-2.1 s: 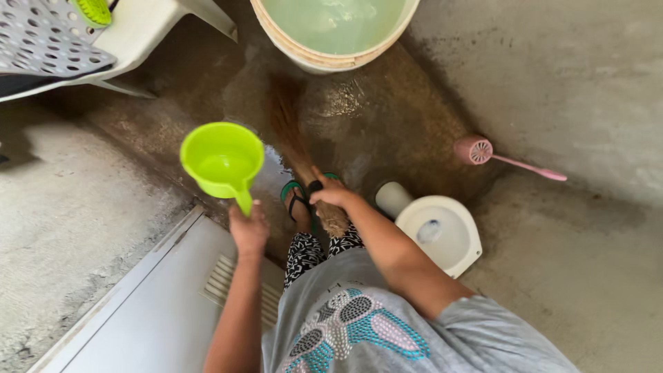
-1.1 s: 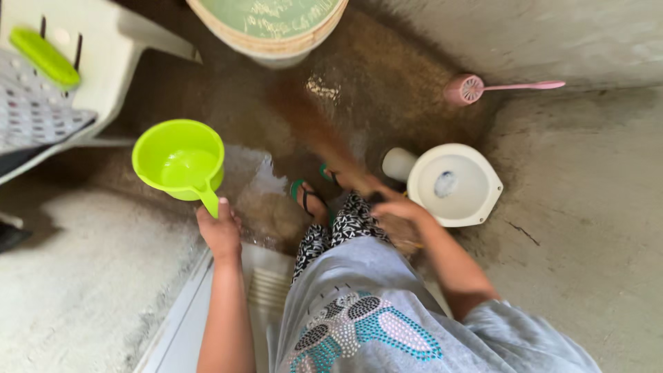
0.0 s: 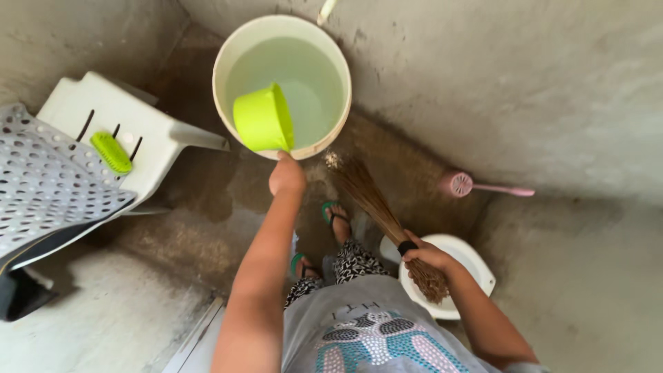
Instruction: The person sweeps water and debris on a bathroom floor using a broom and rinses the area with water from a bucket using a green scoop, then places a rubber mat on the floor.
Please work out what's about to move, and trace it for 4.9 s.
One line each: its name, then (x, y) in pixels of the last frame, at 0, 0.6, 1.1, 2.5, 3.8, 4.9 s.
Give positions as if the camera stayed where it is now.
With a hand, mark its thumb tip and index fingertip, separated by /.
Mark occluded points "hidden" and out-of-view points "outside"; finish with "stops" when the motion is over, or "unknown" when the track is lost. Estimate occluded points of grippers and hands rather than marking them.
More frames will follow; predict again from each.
green plastic water scoop: (264, 120) (307, 109) (190, 132) (57, 118) outside outside
brown stick broom: (385, 220) (389, 194) (289, 194) (158, 110) (167, 98) (184, 57)
left hand: (294, 162)/(284, 159) (309, 134)/(307, 143) (210, 189)/(208, 195) (99, 183)/(97, 188) outside outside/(1, 112)
right hand: (404, 258)/(403, 230) (410, 220)/(410, 203) (316, 192)/(318, 201) (163, 108)/(170, 119) (174, 111)/(182, 120) (177, 72)/(188, 74)

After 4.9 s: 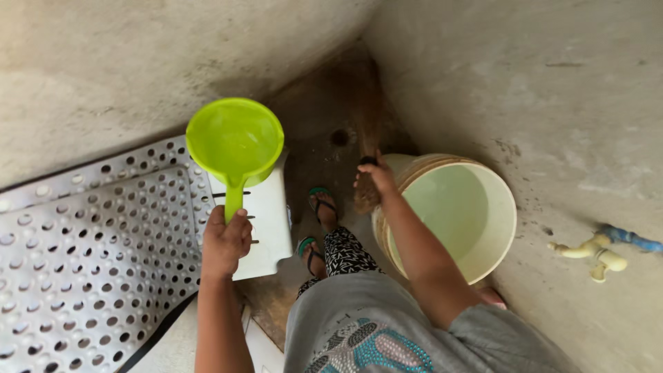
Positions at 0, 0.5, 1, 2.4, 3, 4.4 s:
green plastic water scoop: (235, 144) (319, 103) (356, 67) (327, 113) (317, 114) (283, 134)
brown stick broom: (368, 150) (356, 132) (358, 145) (359, 186) (346, 162) (318, 194)
left hand: (242, 210)/(238, 219) (328, 129)/(313, 135) (340, 119)/(334, 124) (307, 166)/(297, 170) (300, 169)/(289, 174) (281, 189)/(268, 191)
right hand: (357, 166)/(359, 160) (352, 154)/(354, 143) (344, 170)/(356, 156) (343, 199)/(341, 199) (339, 205)/(354, 177) (324, 234)/(334, 209)

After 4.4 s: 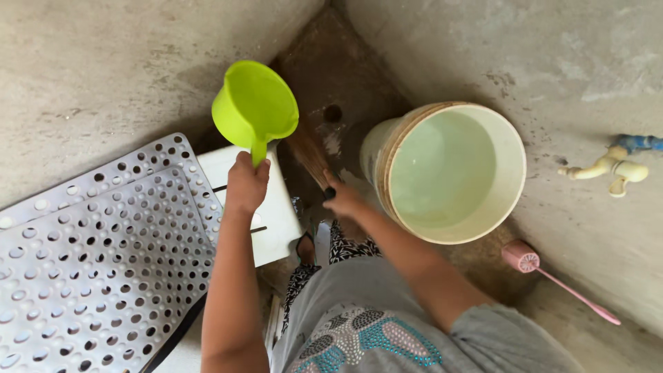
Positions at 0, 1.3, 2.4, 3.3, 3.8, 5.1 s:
green plastic water scoop: (256, 105) (254, 186) (270, 166) (274, 139) (270, 138) (292, 178)
brown stick broom: (315, 168) (345, 233) (338, 228) (348, 197) (340, 180) (369, 220)
left hand: (266, 161)/(254, 165) (256, 237)/(250, 243) (281, 219)/(266, 216) (273, 190)/(263, 196) (271, 192)/(261, 197) (299, 228)/(284, 225)
right hand: (327, 206)/(334, 181) (362, 278)/(357, 254) (359, 272)/(360, 255) (351, 224)/(361, 209) (340, 207)/(351, 194) (380, 266)/(379, 257)

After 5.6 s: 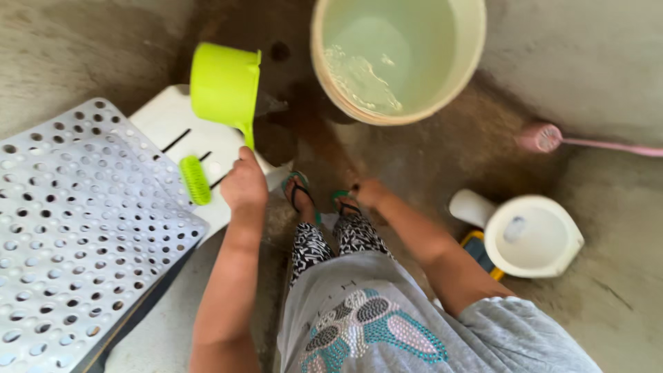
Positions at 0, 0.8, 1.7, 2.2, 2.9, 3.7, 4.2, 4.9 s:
green plastic water scoop: (226, 88) (297, 184) (285, 169) (377, 83) (406, 79) (601, 15) (494, 49) (587, 132)
brown stick broom: (331, 155) (442, 200) (374, 228) (448, 225) (550, 179) (605, 133) (460, 169) (509, 202)
left hand: (248, 165)/(243, 160) (310, 228)/(307, 238) (295, 223)/(295, 227) (374, 149)/(363, 147) (403, 111)/(395, 120) (563, 67)/(551, 82) (483, 103)/(475, 114) (557, 178)/(545, 173)
right hand: (346, 194)/(348, 170) (410, 231)/(412, 214) (373, 248)/(373, 232) (471, 257)/(457, 248) (574, 204)/(553, 185) (620, 155)/(596, 168) (478, 190)/(461, 180) (504, 218)/(500, 204)

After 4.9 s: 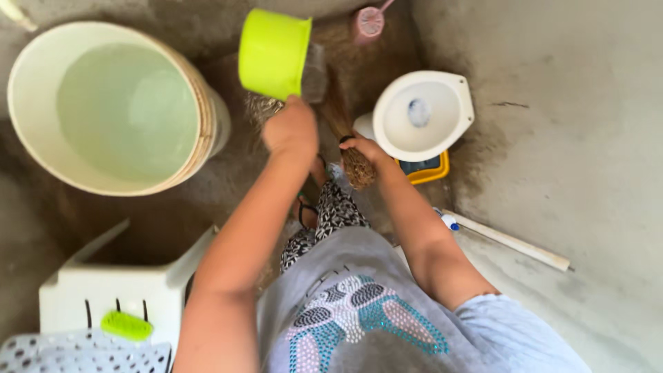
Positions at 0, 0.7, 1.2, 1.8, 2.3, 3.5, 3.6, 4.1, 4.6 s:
green plastic water scoop: (275, 56) (107, 137) (169, 127) (204, 139) (272, 218) (238, 245) (239, 241) (234, 234) (246, 228)
brown stick broom: (341, 126) (324, 180) (329, 186) (335, 205) (346, 215) (377, 135) (353, 134) (336, 189) (325, 219)
left hand: (297, 109)/(292, 109) (154, 164)/(145, 175) (190, 155)/(183, 158) (204, 219)/(196, 222) (283, 266)/(276, 277) (264, 284)/(265, 294) (265, 280)/(267, 291) (269, 264)/(263, 277) (277, 267)/(265, 277)
right hand: (343, 146)/(344, 131) (333, 205)/(334, 187) (343, 218)/(345, 194) (356, 231)/(351, 212) (363, 240)/(357, 218) (389, 165)/(388, 138) (361, 165)/(358, 140) (372, 208)/(354, 181) (338, 233)/(333, 222)

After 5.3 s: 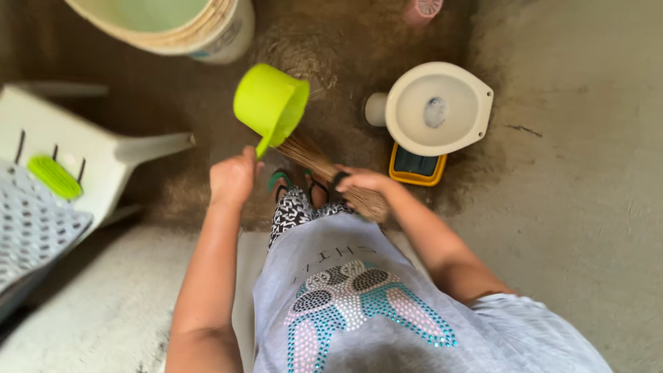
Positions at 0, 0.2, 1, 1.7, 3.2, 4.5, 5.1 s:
green plastic water scoop: (270, 105) (311, 100) (219, 1) (192, 11) outside (136, 113) (126, 179)
brown stick broom: (325, 171) (363, 155) (291, 166) (207, 165) (237, 115) (255, 141) (224, 120)
left hand: (261, 163)/(247, 159) (270, 163)/(266, 160) (193, 80)/(179, 86) (152, 73)/(141, 83) (154, 27)/(144, 29) (150, 159)/(161, 166) (174, 213)/(184, 210)
right hand: (341, 189)/(335, 169) (365, 183)/(375, 154) (294, 204)/(300, 193) (214, 200)/(228, 180) (259, 154)/(260, 122) (254, 155)/(246, 124) (257, 137)/(239, 104)

